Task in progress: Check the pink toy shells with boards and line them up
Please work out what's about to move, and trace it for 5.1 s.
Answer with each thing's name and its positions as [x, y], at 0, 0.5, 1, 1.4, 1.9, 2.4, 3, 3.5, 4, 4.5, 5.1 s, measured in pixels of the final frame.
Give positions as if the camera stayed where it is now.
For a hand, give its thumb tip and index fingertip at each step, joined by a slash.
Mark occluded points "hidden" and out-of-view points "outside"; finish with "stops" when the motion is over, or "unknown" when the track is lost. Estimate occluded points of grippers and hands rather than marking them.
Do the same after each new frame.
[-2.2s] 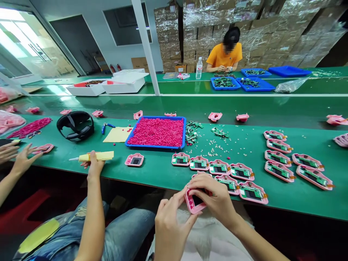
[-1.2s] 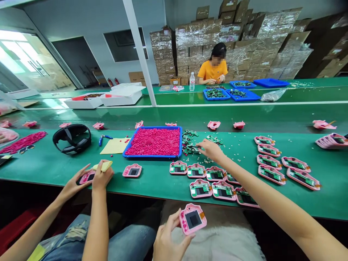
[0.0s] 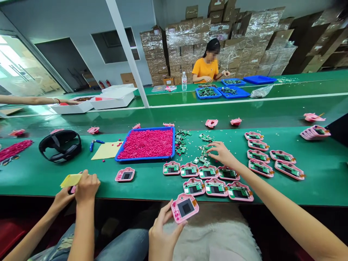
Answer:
pink toy shell: [185, 208] [184, 208] [191, 210] [196, 217] [200, 221] [198, 222] [168, 187] [174, 184] stops
pink toy shell: [125, 175] [125, 175] [125, 175] [125, 175] [125, 175] [125, 175] [125, 175] [127, 175] [136, 183] [145, 190] [152, 193]
green circuit board: [204, 154] [206, 155] [193, 210] [196, 216] [199, 220] [197, 220] [169, 187] [174, 184] stops
left hand: [183, 218]/[173, 204] [181, 218]/[172, 203] [187, 219]/[178, 203] [197, 235]/[180, 207] [198, 234]/[185, 216] [197, 215]/[187, 217] [165, 184]/[164, 183] [137, 176]/[130, 172] [141, 186]/[140, 187] [146, 193]/[137, 181] [152, 197]/[145, 187]
right hand: [209, 155]/[207, 155] [207, 162]/[210, 162] [204, 213]/[196, 202] [208, 216]/[201, 203] [212, 223]/[203, 210] [204, 214]/[197, 206] [208, 211]/[201, 202] [212, 191]/[205, 185] [216, 161]/[217, 164] [216, 159]/[215, 161] [197, 187]/[195, 186]

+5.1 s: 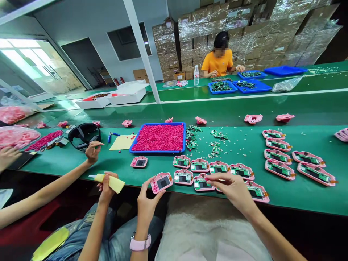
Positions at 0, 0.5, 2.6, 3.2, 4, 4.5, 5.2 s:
pink toy shell: [162, 183] [191, 206] [184, 201] [188, 200] [187, 199] [190, 196] [199, 205]
green circuit board: hidden hidden [214, 146] [213, 147] [216, 146] [218, 164] [199, 204]
left hand: [163, 186]/[157, 177] [196, 214]/[186, 193] [180, 204]/[171, 190] [187, 207]/[177, 190] [185, 203]/[177, 189] [191, 205]/[180, 187] [201, 221]/[189, 191]
right hand: [207, 181]/[204, 180] [196, 202]/[187, 202] [218, 145]/[214, 143] [213, 143]/[211, 144] [222, 149]/[221, 147] [222, 170]/[219, 166] [213, 204]/[207, 198]

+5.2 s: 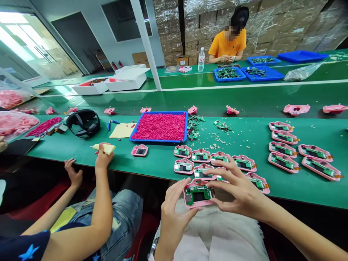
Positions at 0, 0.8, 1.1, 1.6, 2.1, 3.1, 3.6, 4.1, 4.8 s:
pink toy shell: [198, 194] [195, 195] [194, 194] [188, 190] [164, 153] stops
pink toy shell: [140, 151] [140, 151] [140, 151] [140, 151] [140, 151] [150, 170] [156, 172] [155, 173] [174, 183]
green circuit board: [198, 194] [194, 194] [194, 193] [187, 189] [165, 153] hidden hidden hidden hidden
left hand: [200, 209]/[189, 181] [192, 192]/[188, 183] [191, 192]/[188, 184] [180, 185]/[179, 177] [132, 144]/[128, 141] [153, 174]/[154, 175] [159, 175]/[160, 170] [156, 176]/[151, 166] [110, 149]/[112, 153]
right hand: [212, 194]/[207, 188] [208, 194]/[204, 184] [204, 192]/[208, 187] [204, 191]/[206, 178] [220, 206]/[216, 199] [189, 140]/[189, 140] [189, 141]/[187, 141] [188, 143]/[188, 142] [177, 172]/[178, 173]

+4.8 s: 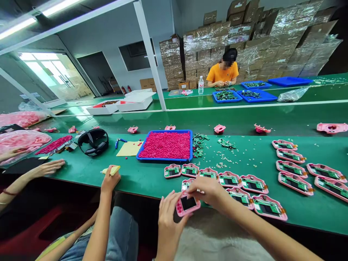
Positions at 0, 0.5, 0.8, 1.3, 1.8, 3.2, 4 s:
pink toy shell: [188, 204] [206, 221] [217, 224] [216, 226] [216, 227] [198, 215] [208, 208]
green circuit board: hidden hidden hidden [232, 147] [232, 147] [230, 143] [226, 192]
left hand: [122, 167]/[122, 171] [116, 165]/[126, 164] [159, 191]/[155, 175] [228, 245]/[203, 206] [227, 246]/[205, 207] [197, 224]/[183, 203] [209, 220]/[192, 196]
right hand: [189, 193]/[189, 194] [199, 218]/[190, 217] [210, 213]/[203, 213] [214, 221]/[205, 218] [210, 217]/[204, 215] [237, 143]/[233, 145] [228, 197]/[224, 186]

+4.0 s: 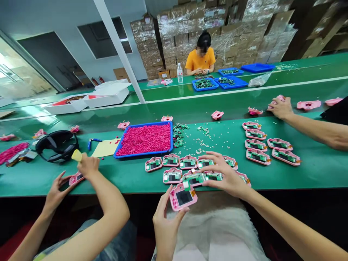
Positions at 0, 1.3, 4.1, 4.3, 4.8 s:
pink toy shell: [183, 196] [193, 204] [151, 178] stops
pink toy shell with board: [241, 179] [241, 179] [241, 179] [241, 179] [233, 178]
pink toy shell with board: [251, 126] [251, 126] [271, 123] [272, 124] [274, 125]
pink toy shell with board: [256, 135] [256, 135] [278, 134] stops
pink toy shell with board: [258, 157] [258, 157] [266, 155] [267, 155] [274, 157]
green circuit board: [194, 180] [193, 202] hidden hidden hidden
left hand: [185, 206]/[171, 188] [195, 212]/[182, 187] [144, 186]/[137, 182] [144, 186]/[138, 182] [146, 184]/[140, 180]
right hand: [202, 182]/[199, 173] [202, 208]/[197, 197] [256, 127]/[260, 123] [255, 127]/[260, 122] [227, 173]/[222, 162]

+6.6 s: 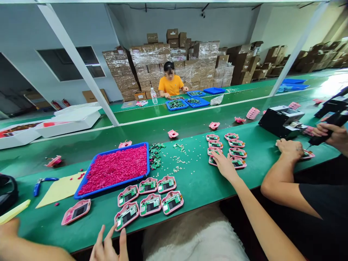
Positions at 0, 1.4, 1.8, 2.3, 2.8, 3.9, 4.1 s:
pink toy shell: [151, 205] [199, 195] stops
pink toy shell: [128, 195] [176, 186] stops
pink toy shell: [127, 216] [183, 202] stops
pink toy shell: [76, 212] [76, 212] [76, 212] [117, 213] [155, 215] [151, 215] [151, 215]
pink toy shell with board: [148, 186] [194, 178] stops
pink toy shell with board: [167, 184] [213, 176] [213, 177] [211, 179] stops
pink toy shell with board: [172, 202] [217, 193] [222, 191] [219, 195] stops
left hand: [120, 232]/[115, 225] [200, 205]/[189, 185] [113, 207]/[92, 209] [129, 220]/[127, 215] [170, 226]/[168, 211] [161, 231]/[166, 222] [165, 230]/[168, 224]
right hand: [214, 158]/[208, 153] [208, 197]/[201, 184] [204, 193]/[198, 184] [157, 179]/[154, 176] [155, 173]/[152, 174] [164, 232]/[156, 237] [164, 233]/[159, 229]

